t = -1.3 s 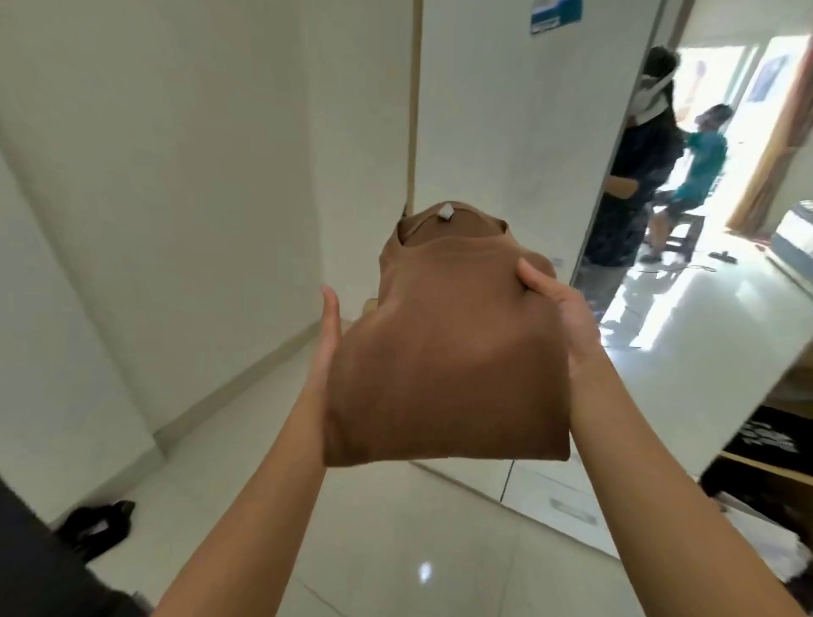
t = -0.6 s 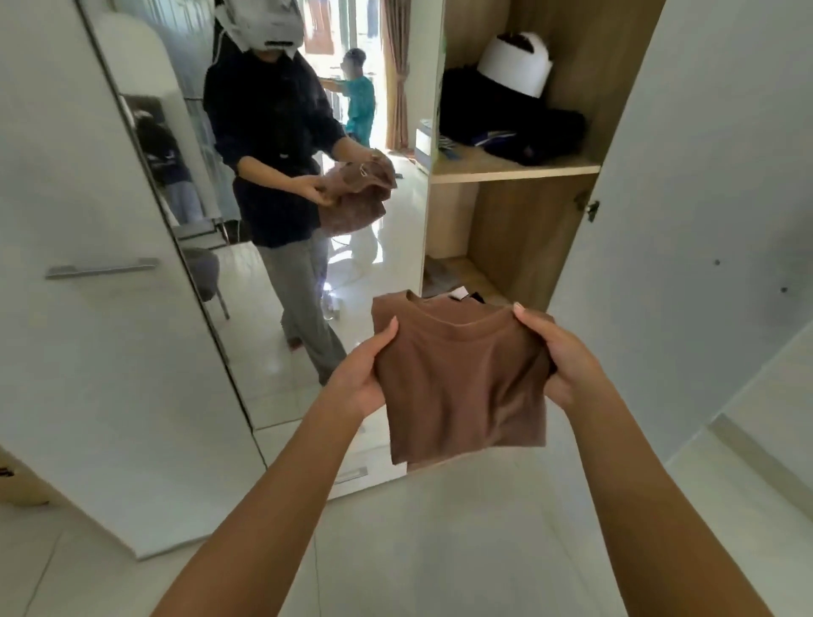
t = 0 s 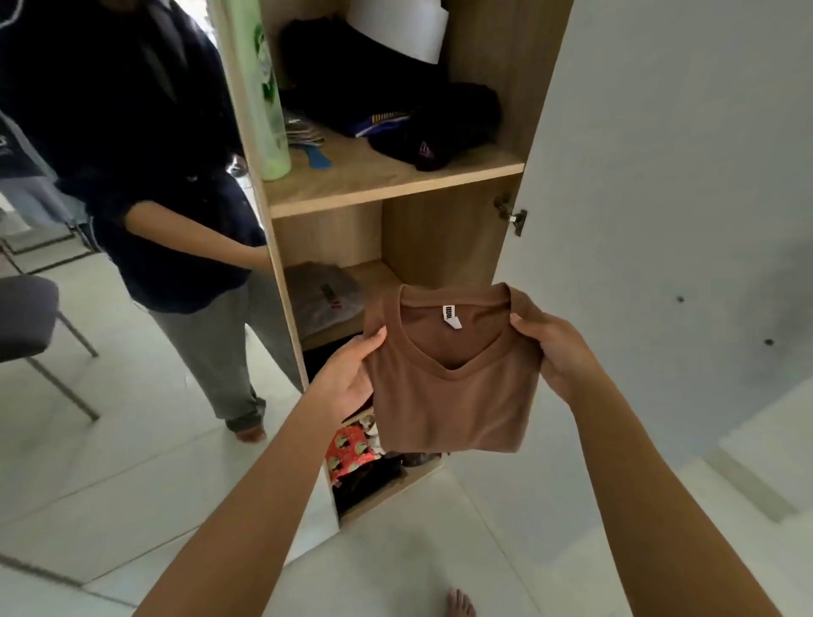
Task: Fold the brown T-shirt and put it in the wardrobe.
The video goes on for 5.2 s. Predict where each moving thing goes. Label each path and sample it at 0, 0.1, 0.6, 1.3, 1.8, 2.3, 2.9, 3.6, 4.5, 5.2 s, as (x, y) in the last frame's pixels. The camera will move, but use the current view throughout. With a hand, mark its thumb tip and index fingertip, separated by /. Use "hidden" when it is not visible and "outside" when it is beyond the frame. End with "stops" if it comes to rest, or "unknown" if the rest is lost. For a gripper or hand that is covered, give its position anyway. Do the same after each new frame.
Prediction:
brown T-shirt: (453, 378) (458, 345) (420, 295) (381, 319) (375, 354) (371, 360) (364, 363) (364, 359) (701, 467) (701, 467)
white wardrobe door: (654, 248) (654, 248) (654, 248) (654, 248) (654, 248) (654, 248) (654, 248) (654, 248) (654, 248) outside
left hand: (387, 330)/(399, 326) (392, 311)/(402, 307) (360, 283)/(351, 288) (369, 277)/(374, 284) (326, 362)/(312, 377) (322, 381)/(302, 368) (337, 350)/(312, 351) (354, 381)/(338, 397) (630, 183)/(616, 154) outside
right hand: (507, 315)/(504, 311) (500, 293)/(496, 292) (444, 264)/(453, 262) (400, 328)/(406, 314) (426, 355)/(429, 354) (421, 366)/(431, 362) (369, 338)/(382, 322) (411, 370)/(411, 357) (630, 266)/(636, 231) outside

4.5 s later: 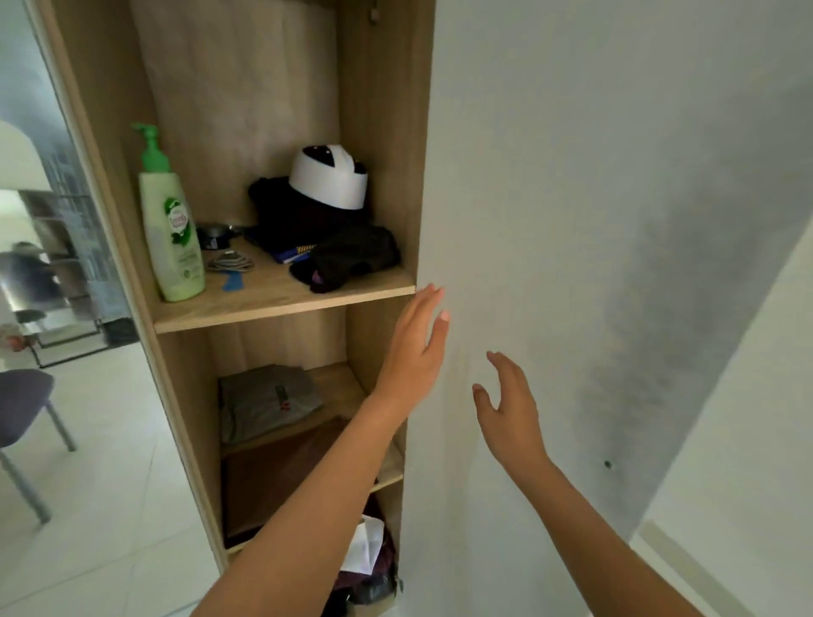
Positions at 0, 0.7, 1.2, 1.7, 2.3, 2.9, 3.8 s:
white wardrobe door: (584, 280) (636, 159) (611, 227) (449, 269) (326, 201) (301, 147) (305, 166)
left hand: (447, 311)/(445, 285) outside (801, 187)/outside (395, 154)/(353, 2) (125, 146)/(45, 24) (135, 154)/(96, 89) (143, 166)/(93, 104)
right hand: (480, 383)/(490, 350) (780, 347)/(775, 307) (693, 389)/(701, 347) (370, 380)/(411, 297) (224, 274)/(238, 209) (207, 164)/(203, 109) (211, 178)/(214, 130)

